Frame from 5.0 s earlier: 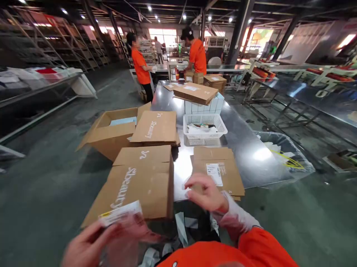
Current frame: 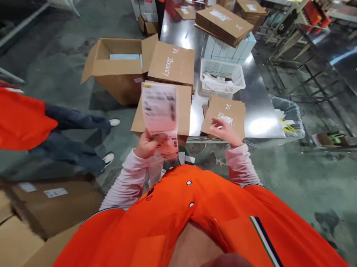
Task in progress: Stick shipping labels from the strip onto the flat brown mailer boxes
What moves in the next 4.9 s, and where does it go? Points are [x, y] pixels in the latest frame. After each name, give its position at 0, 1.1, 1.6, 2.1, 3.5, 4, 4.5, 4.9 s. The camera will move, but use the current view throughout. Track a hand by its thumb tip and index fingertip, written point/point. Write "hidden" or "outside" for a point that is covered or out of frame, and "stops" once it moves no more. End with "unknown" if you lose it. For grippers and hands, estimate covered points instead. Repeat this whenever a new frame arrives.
strip of shipping labels: [162, 122] [164, 146] [130, 128] hidden [162, 147] [159, 128] [155, 103] [185, 136]
flat brown mailer box: [225, 119] [210, 123] [210, 123] [210, 123] hidden hidden hidden hidden
flat brown mailer box: [180, 110] [180, 110] [180, 110] [179, 88] [225, 116] [225, 116] hidden hidden
flat brown mailer box: hidden hidden hidden hidden [163, 109] [170, 109] [219, 93] [232, 119]
white shipping label: hidden [165, 119] [163, 118] [183, 110] [225, 123] [225, 123] hidden hidden
white shipping label: hidden hidden hidden hidden [167, 117] [166, 115] [220, 105] [233, 124]
left hand: [166, 134]/[164, 129] [169, 145]/[168, 140] [133, 134]/[136, 136] unknown
right hand: [210, 129]/[213, 120] [165, 108]/[168, 105] [163, 144]/[159, 136] [199, 115]/[200, 106] [165, 104]/[171, 96] [179, 127]/[181, 127] [240, 115]/[240, 110] [185, 136]/[182, 126]

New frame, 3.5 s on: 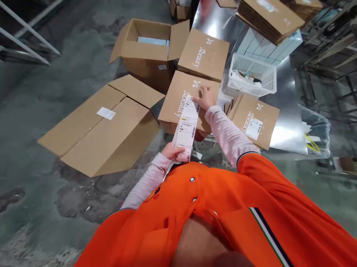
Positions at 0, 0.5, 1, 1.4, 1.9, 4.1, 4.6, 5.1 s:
strip of shipping labels: [184, 139] [186, 120] [190, 95] [212, 134] [193, 137] [178, 116] [191, 135] [185, 139]
flat brown mailer box: [189, 102] [196, 102] [252, 95] [258, 124] [258, 124] hidden hidden hidden
flat brown mailer box: hidden hidden [191, 102] [191, 102] [191, 102] hidden [258, 125] [258, 125]
white shipping label: [190, 110] [192, 108] [249, 107] [256, 130] [256, 130] hidden hidden hidden
right hand: [192, 96]/[199, 89] [203, 123]/[204, 122] [272, 122]/[271, 117] [215, 133]/[210, 123] [192, 123]/[192, 122] unknown

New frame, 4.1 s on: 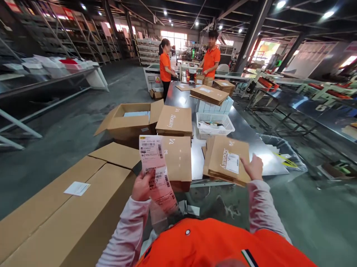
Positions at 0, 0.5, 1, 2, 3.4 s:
strip of shipping labels: [157, 172] [173, 187] [167, 194] [172, 196] hidden
left hand: [156, 168]/[155, 165] [168, 188]/[169, 181] [163, 187]/[164, 183] [168, 189]/[166, 199] unknown

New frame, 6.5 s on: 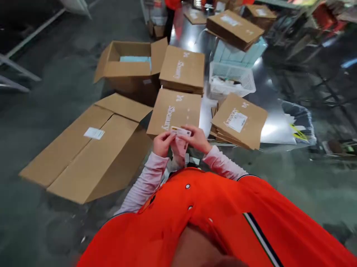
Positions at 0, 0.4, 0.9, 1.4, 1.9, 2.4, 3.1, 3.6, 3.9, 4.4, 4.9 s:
strip of shipping labels: [180, 142] [170, 148] [167, 136] [164, 122] [174, 123] [176, 150] [165, 152] [164, 129] [163, 112] [182, 150] [176, 148]
flat brown mailer box: [176, 113] [176, 113] [176, 113] [185, 110] [242, 122] [236, 121] [236, 121] [236, 121] hidden hidden hidden
flat brown mailer box: hidden hidden hidden hidden [178, 115] [178, 115] [178, 115] [177, 118] [227, 106] [238, 122] [238, 122]
white shipping label: [182, 132] [175, 126] [173, 123] [181, 119] [237, 126] [233, 127] [233, 127] [233, 127] hidden hidden hidden
white shipping label: hidden hidden hidden hidden hidden [177, 144] [175, 118] [175, 123] [226, 115] [235, 125] [235, 125]
white shipping label: hidden hidden hidden hidden hidden hidden hidden hidden hidden [182, 145] [174, 143]
right hand: [177, 136]/[177, 132] [174, 116]/[177, 116] unknown

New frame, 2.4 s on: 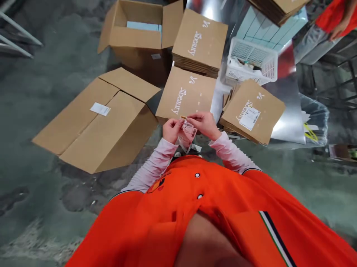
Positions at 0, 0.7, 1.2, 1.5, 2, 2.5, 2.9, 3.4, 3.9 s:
strip of shipping labels: [187, 134] [174, 134] [176, 110] [178, 90] [192, 135] [186, 132] [178, 143] [172, 127] [165, 109]
flat brown mailer box: [187, 96] [187, 96] [187, 101] [244, 93] [254, 112] stops
white shipping label: [188, 128] [187, 100] [186, 106] [245, 103] [251, 116] stops
white shipping label: hidden hidden hidden hidden [194, 129] [185, 126] [186, 109] [185, 107] [180, 108]
left hand: [185, 119]/[180, 126] [171, 141]/[172, 140] unknown
right hand: [186, 121]/[187, 120] [176, 116]/[176, 105] [203, 114]/[209, 112] [261, 116]/[264, 112] [193, 137]/[191, 131] [186, 117]/[187, 116] [182, 99]/[189, 86] [200, 116]/[201, 113] [196, 115]/[201, 111]

